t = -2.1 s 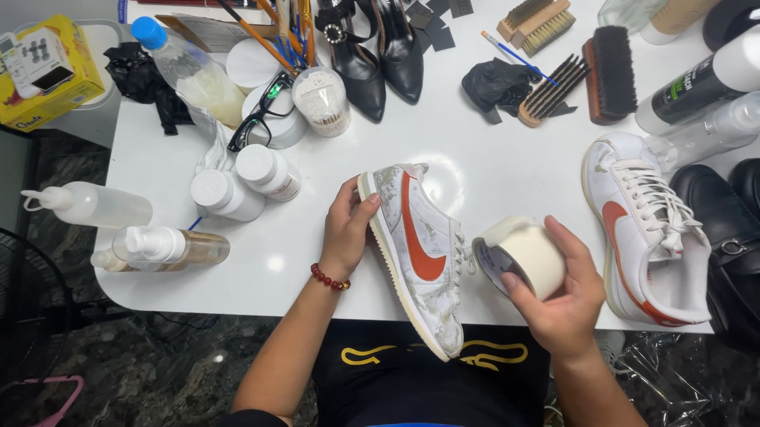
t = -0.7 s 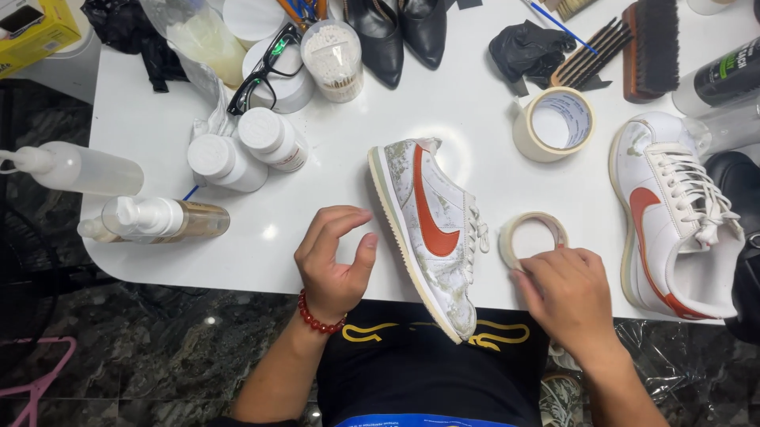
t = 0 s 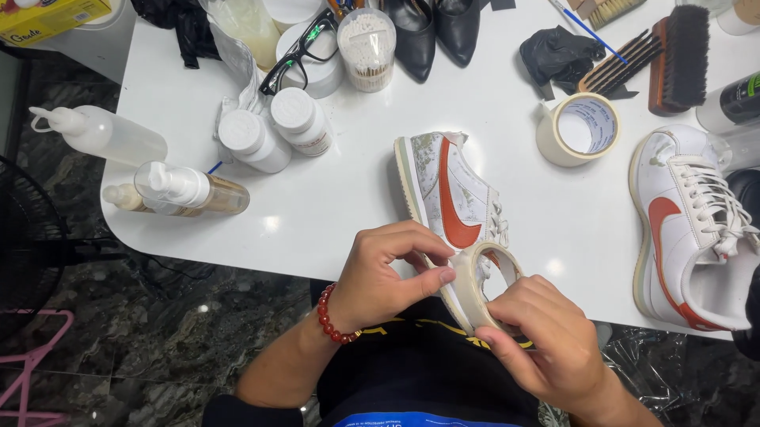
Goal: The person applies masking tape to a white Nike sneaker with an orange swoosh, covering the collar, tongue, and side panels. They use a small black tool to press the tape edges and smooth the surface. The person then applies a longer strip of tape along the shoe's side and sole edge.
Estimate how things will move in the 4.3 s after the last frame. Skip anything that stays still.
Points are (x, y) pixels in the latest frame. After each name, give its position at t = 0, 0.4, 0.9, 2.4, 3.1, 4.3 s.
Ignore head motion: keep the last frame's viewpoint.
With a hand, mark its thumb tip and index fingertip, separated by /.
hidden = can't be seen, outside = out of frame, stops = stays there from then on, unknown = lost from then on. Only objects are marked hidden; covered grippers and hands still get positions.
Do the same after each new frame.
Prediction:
narrow masking tape roll with orange-printed core: (488, 291) (492, 296) (510, 286) (520, 319) (482, 318) (470, 312)
left hand: (450, 270)/(452, 258) (456, 271)/(452, 268) (459, 274)/(452, 271) (440, 146)/(424, 144) (446, 135)/(438, 136) (450, 143)/(438, 146)
right hand: (476, 328)/(489, 311) (474, 338)/(487, 316) (484, 324)/(494, 303) (499, 345)/(511, 290) (470, 353)/(467, 307) (464, 357)/(454, 320)

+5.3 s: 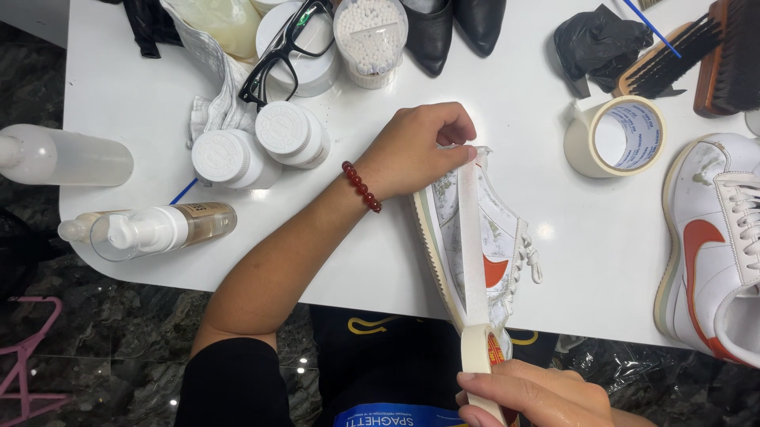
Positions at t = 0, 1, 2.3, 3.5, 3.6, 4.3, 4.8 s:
narrow masking tape roll with orange-printed core: (484, 368) (480, 372) (487, 362) (509, 358) (517, 351) (537, 344) (537, 342)
left hand: (474, 158)/(465, 136) (466, 181)/(469, 167) (474, 243)/(466, 158) (478, 257)/(464, 144) (480, 264)/(463, 140) (486, 257)/(460, 139) (478, 260)/(520, 208)
right hand: (461, 401)/(466, 370) (464, 397)/(460, 365) (472, 384)/(470, 349) (501, 384)/(518, 334) (518, 384)/(523, 323) (546, 276)/(507, 284) (516, 278)/(499, 292)

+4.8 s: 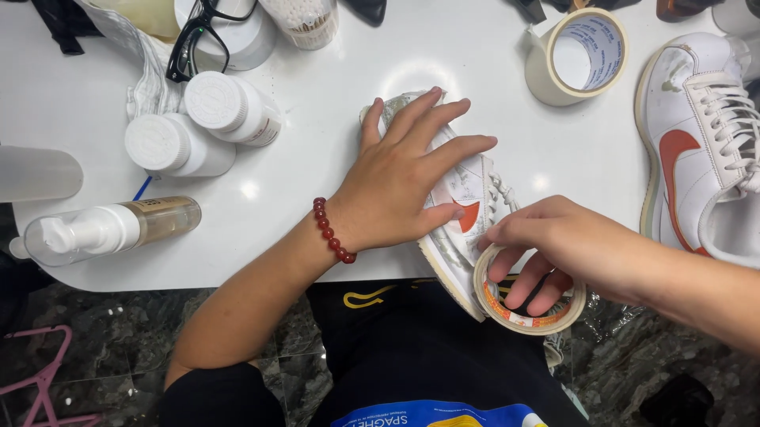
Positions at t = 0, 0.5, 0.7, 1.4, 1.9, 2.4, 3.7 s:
left hand: (456, 213)/(488, 150) (441, 185)/(460, 96) (442, 182)/(459, 106) (452, 213)/(449, 208) (448, 215)/(452, 223) (455, 227)/(447, 222) (454, 218)/(447, 217)
right hand: (498, 224)/(486, 243) (475, 253)/(490, 277) (472, 259)/(481, 273) (508, 235)/(476, 250) (502, 250)/(478, 250) (470, 268)/(483, 256) (470, 233)/(487, 235)

